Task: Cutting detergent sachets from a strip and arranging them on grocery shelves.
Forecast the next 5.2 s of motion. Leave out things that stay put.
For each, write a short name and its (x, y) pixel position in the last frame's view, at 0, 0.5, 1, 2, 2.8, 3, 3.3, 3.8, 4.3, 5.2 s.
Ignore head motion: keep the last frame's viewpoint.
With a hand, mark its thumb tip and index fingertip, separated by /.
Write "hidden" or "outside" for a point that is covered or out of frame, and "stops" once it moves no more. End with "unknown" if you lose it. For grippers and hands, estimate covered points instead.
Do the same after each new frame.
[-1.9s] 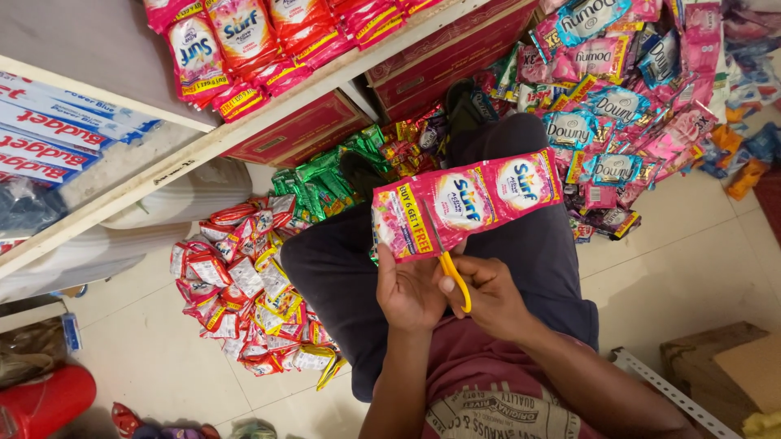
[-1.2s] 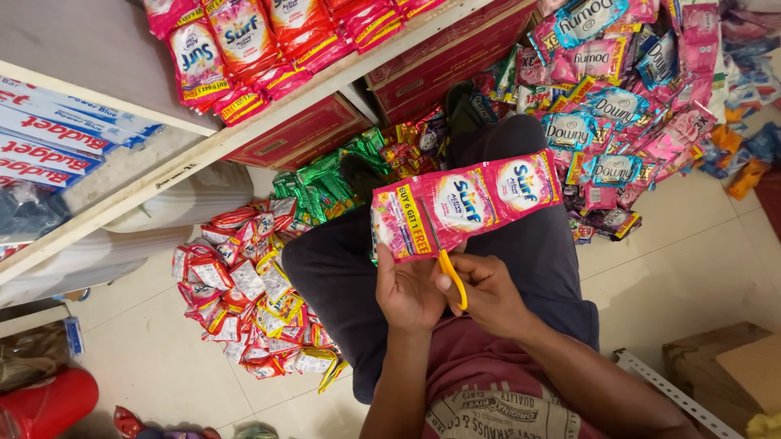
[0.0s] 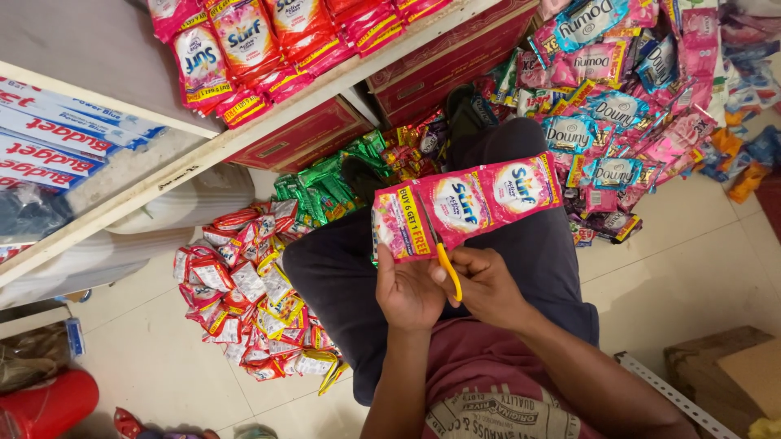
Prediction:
left hand: (378, 248)/(416, 229) (380, 247)/(425, 228) (386, 247)/(421, 231) (420, 182)/(411, 202) (408, 204)/(422, 194) (407, 206)/(422, 198) (409, 206)/(422, 196) stops
right hand: (435, 269)/(434, 280) (440, 263)/(439, 275) (433, 266)/(431, 269) (435, 272)/(432, 268) stops

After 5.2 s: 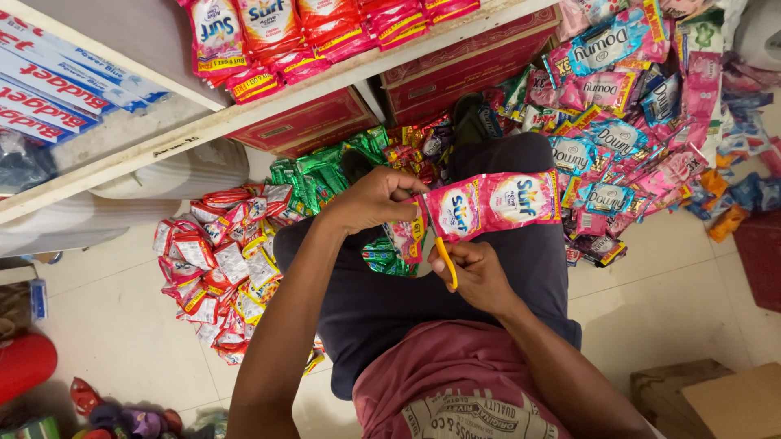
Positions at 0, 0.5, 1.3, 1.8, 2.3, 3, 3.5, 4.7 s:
yellow-handled scissors: (442, 249) (441, 251) (440, 192) (477, 159) (485, 167) (490, 172) (565, 197) (521, 225)
strip of pink Surf sachets: (482, 205) (486, 207) (514, 206) (514, 206) (514, 206) (514, 206) (513, 205) (484, 199)
pink Surf sachet: hidden hidden (402, 211) (383, 143) outside outside outside outside
left hand: (420, 212)/(432, 201) (421, 219)/(432, 207) (384, 176)/(390, 161) (372, 158)/(374, 146) outside outside (456, 217)/(462, 215) (452, 204)/(472, 194)
right hand: (433, 260)/(431, 265) (431, 261)/(432, 269) (420, 228)/(428, 186) (462, 174)/(475, 146) (470, 185)/(479, 155) (477, 177)/(484, 148) (546, 200)/(573, 172) (502, 230)/(531, 191)

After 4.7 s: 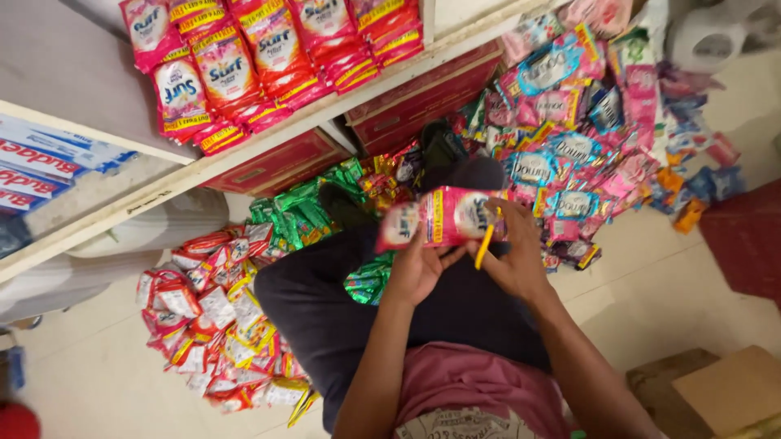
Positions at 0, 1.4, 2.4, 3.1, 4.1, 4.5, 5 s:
yellow-handled scissors: (487, 238) (446, 276) (447, 274) (444, 266) (443, 262) (444, 261) (443, 253)
strip of pink Surf sachets: (444, 218) (456, 207) stops
left hand: (420, 223)/(439, 211) (426, 230)/(412, 213) stops
right hand: (470, 244)/(492, 203) (440, 289)/(434, 284) (441, 287)/(436, 284) (438, 276)/(433, 279) (438, 272)/(432, 278) (438, 271)/(433, 278) (437, 260)/(430, 271)

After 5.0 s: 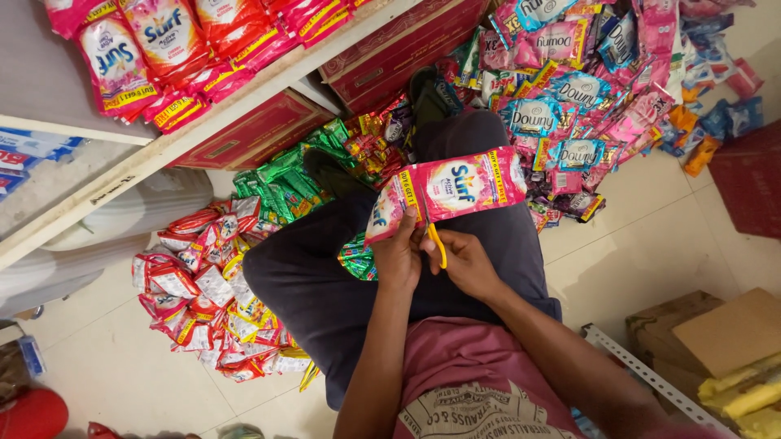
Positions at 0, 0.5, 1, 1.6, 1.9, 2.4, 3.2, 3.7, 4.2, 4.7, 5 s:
yellow-handled scissors: (434, 234) (432, 235) (434, 231) (434, 227) (431, 227) (431, 224) (430, 221) (429, 220) (431, 218) (432, 220) (408, 226)
pink Surf sachet: hidden hidden hidden hidden hidden hidden hidden hidden hidden (388, 238) (384, 278)
left hand: (410, 211)/(402, 198) (408, 210)/(400, 197) (411, 211)/(403, 200) (411, 212)/(400, 198) (409, 213)/(399, 199) (410, 214)/(399, 200) (410, 215)/(398, 201) (410, 217)/(397, 202) (413, 219)/(402, 206) (408, 242)/(396, 222) (397, 302)/(393, 277)
right hand: (428, 243)/(422, 254) (426, 243)/(419, 250) (427, 240)/(418, 240) (427, 234)/(419, 238) (424, 236)/(416, 239) (423, 233)/(414, 232) (423, 229)/(415, 228) (422, 227)/(413, 227) (421, 225)/(414, 226) (420, 225)/(413, 224) (401, 256)/(391, 217)

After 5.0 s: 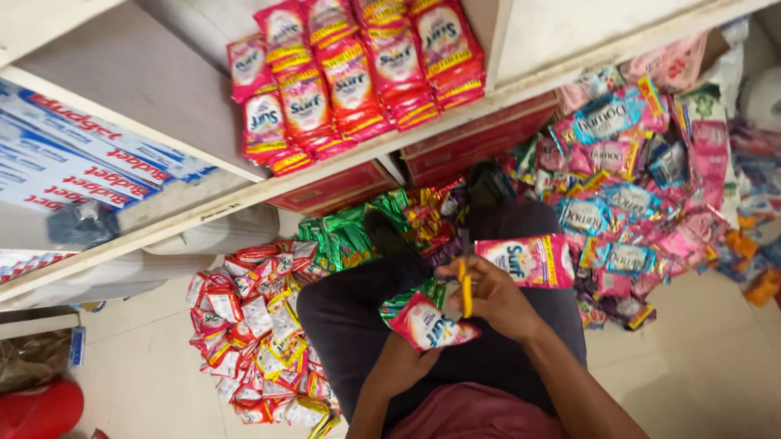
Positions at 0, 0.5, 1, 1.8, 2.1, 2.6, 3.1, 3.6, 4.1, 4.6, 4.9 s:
yellow-handled scissors: (465, 278) (466, 296) (512, 230) (505, 240) (480, 238) (469, 248) (547, 316) (509, 327) (503, 318) stops
strip of pink Surf sachets: (525, 262) (525, 262) (525, 262) (525, 262) (509, 262) (509, 265) (500, 263) (497, 257) stops
pink Surf sachet: (430, 324) (433, 289) (374, 166) (345, 68) (358, 95) stops
left hand: (440, 348)/(441, 324) (440, 341)/(439, 290) (361, 155)/(365, 149) (371, 78)/(355, 53) (422, 195)/(422, 198) (492, 316)/(481, 270) (471, 272)/(482, 262) (476, 272)/(471, 260) stops
right hand: (455, 302)/(451, 268) (454, 303)/(461, 261) (493, 243)/(512, 206) (488, 248)/(507, 217) (496, 251)/(494, 227) (473, 267)/(471, 226) (535, 334)/(529, 319) (502, 340)/(496, 341) (498, 328)/(491, 329) stops

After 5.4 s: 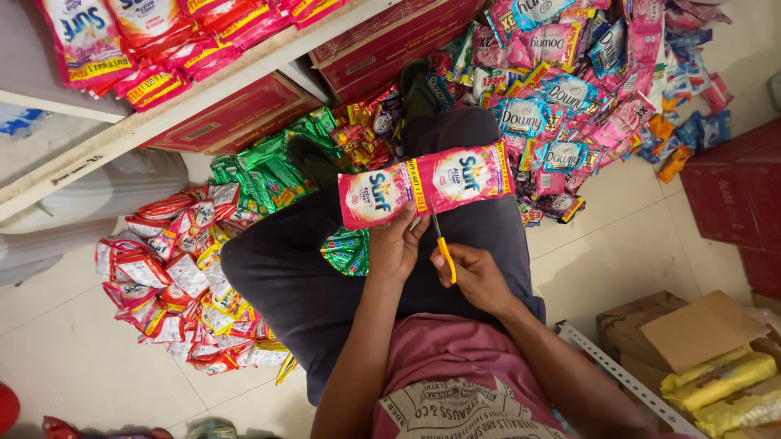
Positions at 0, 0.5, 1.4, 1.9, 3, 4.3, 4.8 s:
yellow-handled scissors: (443, 248) (442, 242) (441, 238) (442, 232) (438, 225) (438, 216) (437, 214)
right hand: (438, 260)/(433, 266) (437, 253)/(433, 264) (434, 249)/(433, 261) (436, 243)/(434, 256) (431, 234)/(436, 253) (431, 223)/(427, 237) (431, 220)/(426, 235)

